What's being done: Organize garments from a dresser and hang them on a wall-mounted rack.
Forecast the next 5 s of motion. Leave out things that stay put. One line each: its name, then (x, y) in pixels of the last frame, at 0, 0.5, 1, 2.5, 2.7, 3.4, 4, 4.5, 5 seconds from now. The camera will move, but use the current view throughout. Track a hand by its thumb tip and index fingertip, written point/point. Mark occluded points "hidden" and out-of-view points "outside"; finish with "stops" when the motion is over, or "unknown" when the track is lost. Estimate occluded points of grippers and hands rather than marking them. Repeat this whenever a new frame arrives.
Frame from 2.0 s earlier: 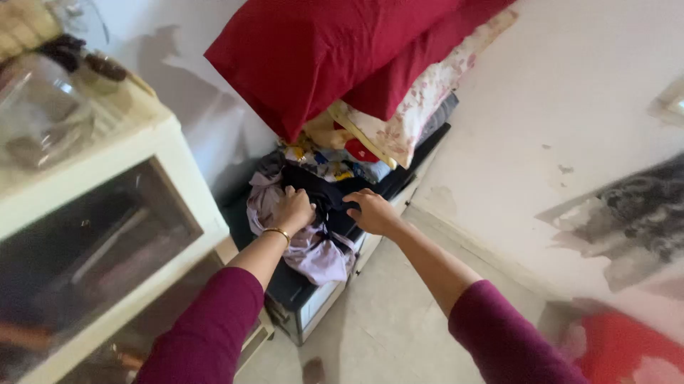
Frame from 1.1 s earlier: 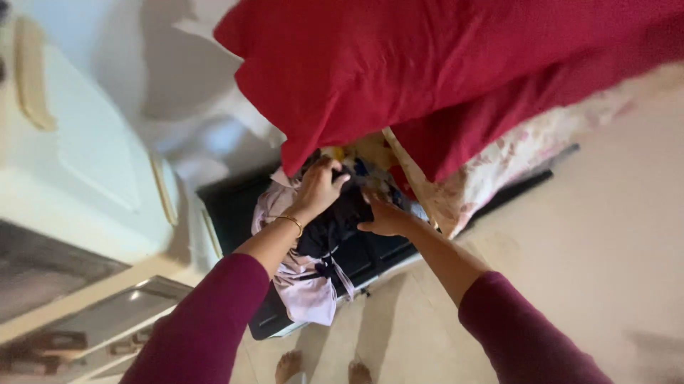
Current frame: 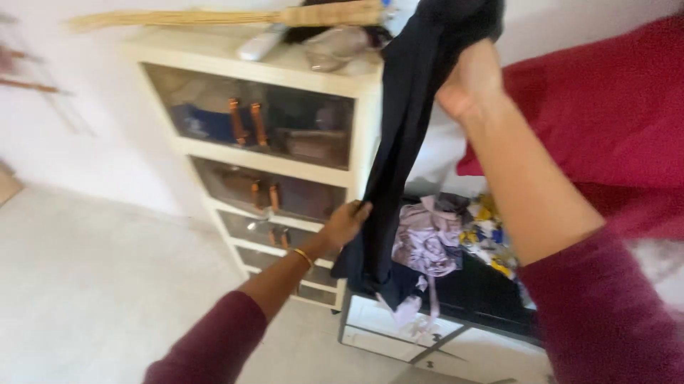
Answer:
black garment with ties: (401, 139) (228, 189) (113, 225) outside outside outside outside outside outside
left hand: (370, 207)/(367, 213) (147, 160)/(181, 173) outside outside outside outside outside outside outside
right hand: (459, 5)/(430, 6) (319, 30)/(304, 36) (189, 67)/(185, 69) (48, 41)/(42, 36) (27, 13)/(24, 13) outside outside outside outside

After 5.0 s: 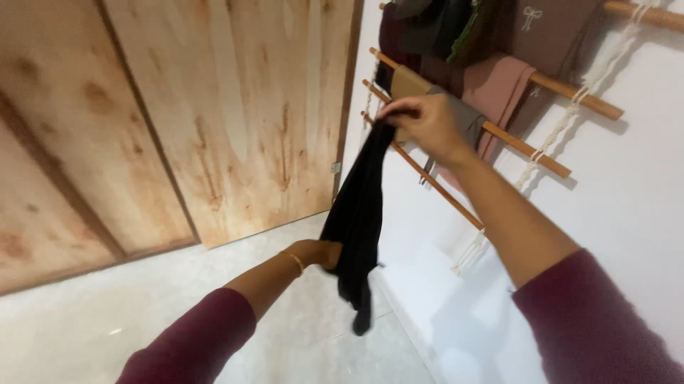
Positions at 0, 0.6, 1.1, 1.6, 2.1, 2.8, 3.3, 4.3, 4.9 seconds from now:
black garment with ties: (357, 219) (331, 167) (311, 164) (293, 163) (280, 185) (277, 172) (300, 178) (343, 169) (422, 139)
left hand: (356, 245)/(354, 252) (274, 134)/(279, 115) (253, 111)/(249, 96) (212, 107)/(213, 110) (297, 102)/(299, 98) (287, 120)/(291, 96) (279, 121)/(276, 110) (327, 157)/(324, 153) (400, 121)/(395, 110)
right hand: (389, 121)/(380, 117) (451, 135)/(448, 132) (434, 123)/(434, 121) (407, 107)/(405, 95) (287, 112)/(290, 106) (298, 128)/(287, 119) (355, 136)/(355, 126) (370, 112)/(381, 108) (472, 80)/(506, 66)

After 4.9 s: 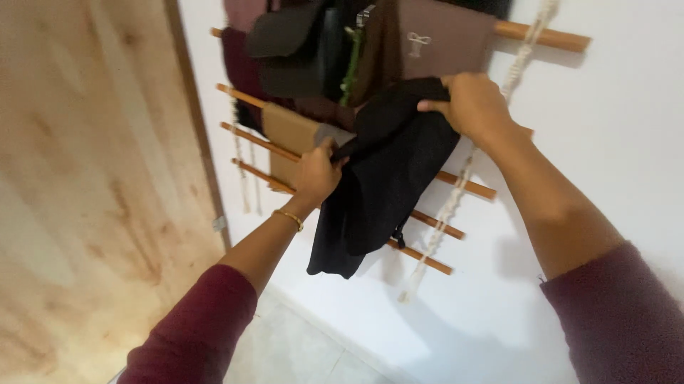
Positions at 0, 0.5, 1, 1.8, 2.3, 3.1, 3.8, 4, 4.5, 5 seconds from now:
black garment with ties: (379, 176) (408, 157) (396, 183) (373, 217) (386, 200) (403, 223) (388, 202) (380, 191) (387, 193) (397, 208)
left hand: (344, 160)/(335, 150) (385, 125)/(383, 124) (395, 176)/(397, 163) (374, 196)/(383, 182) (366, 216)/(356, 211) (361, 230)/(355, 217) (367, 219)/(363, 218) (371, 216)/(355, 216) (372, 219)/(366, 220) (372, 226)/(356, 224)
right hand: (420, 111)/(445, 92) (474, 67)/(488, 52) (450, 170)/(443, 157) (439, 227)/(438, 206) (456, 216)/(442, 198) (395, 233)/(401, 207) (411, 231)/(422, 236) (440, 221)/(447, 220) (442, 229)/(449, 240) (433, 240)/(449, 246)

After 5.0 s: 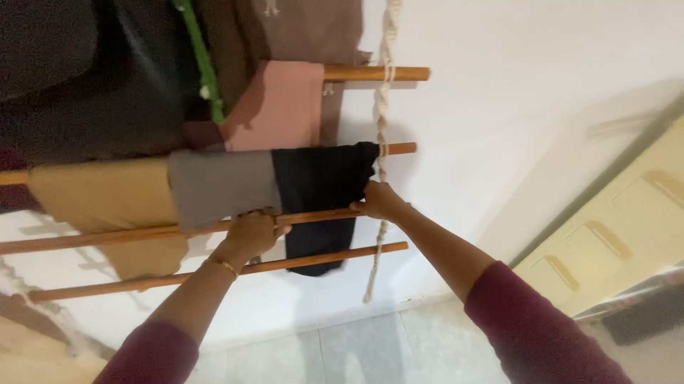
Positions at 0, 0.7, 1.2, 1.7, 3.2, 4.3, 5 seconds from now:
black garment with ties: (318, 201) (339, 204) stops
left hand: (290, 229)/(267, 237) (579, 252)/(564, 234) outside outside outside outside outside
right hand: (354, 204)/(368, 200) (606, 266)/(601, 261) outside outside outside outside outside

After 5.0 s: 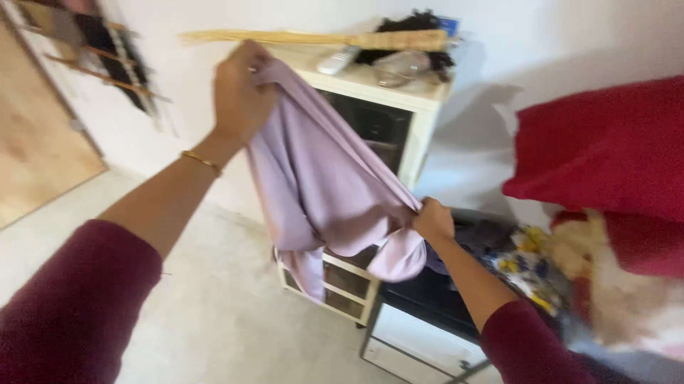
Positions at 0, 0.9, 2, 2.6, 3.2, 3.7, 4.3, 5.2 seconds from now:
lilac-pink garment with ties: (326, 181) (202, 250) (190, 276) (214, 285) (201, 254) (172, 235) (157, 277) (178, 203)
left hand: (264, 75)/(268, 63) outside (92, 223)/(110, 200) (136, 216)/(142, 221) (77, 299)/(92, 290) outside outside (65, 202)/(74, 192)
right hand: (408, 220)/(418, 207) (403, 161)/(413, 150) (176, 183)/(175, 180) (119, 203)/(117, 200) (203, 148)/(203, 144) (229, 148)/(232, 149) (131, 210)/(129, 215) (85, 126)/(76, 125)

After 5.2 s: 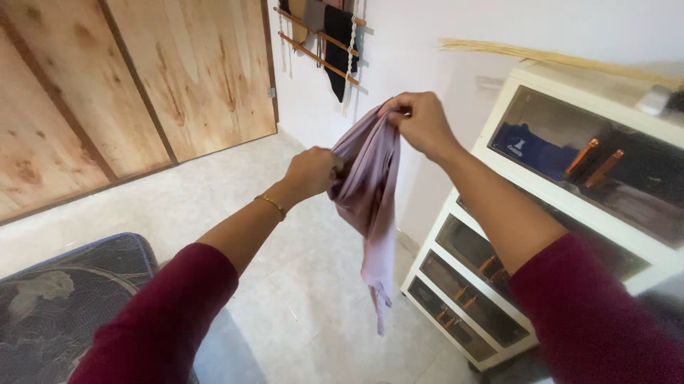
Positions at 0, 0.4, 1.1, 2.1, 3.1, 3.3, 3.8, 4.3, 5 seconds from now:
lilac-pink garment with ties: (371, 197) (373, 162) (333, 131) (271, 78) (288, 41) (284, 44) (274, 25) (282, 46) (288, 26)
left hand: (330, 178)/(337, 171) (341, 131)/(312, 140) (303, 92)/(293, 89) (252, 45)/(259, 41) (268, 26)/(264, 28) (260, 26)/(259, 27) (265, 5)/(268, 11) (273, 31)/(277, 32) (283, 11)/(285, 1)
right hand: (389, 117)/(383, 115) (413, 91)/(406, 89) (360, 91)/(358, 68) (279, 28)/(278, 53) (299, 1)/(295, 11) (293, 2)/(290, 12) (289, 0)/(288, 8) (297, 16)/(298, 22) (304, 3)/(304, 7)

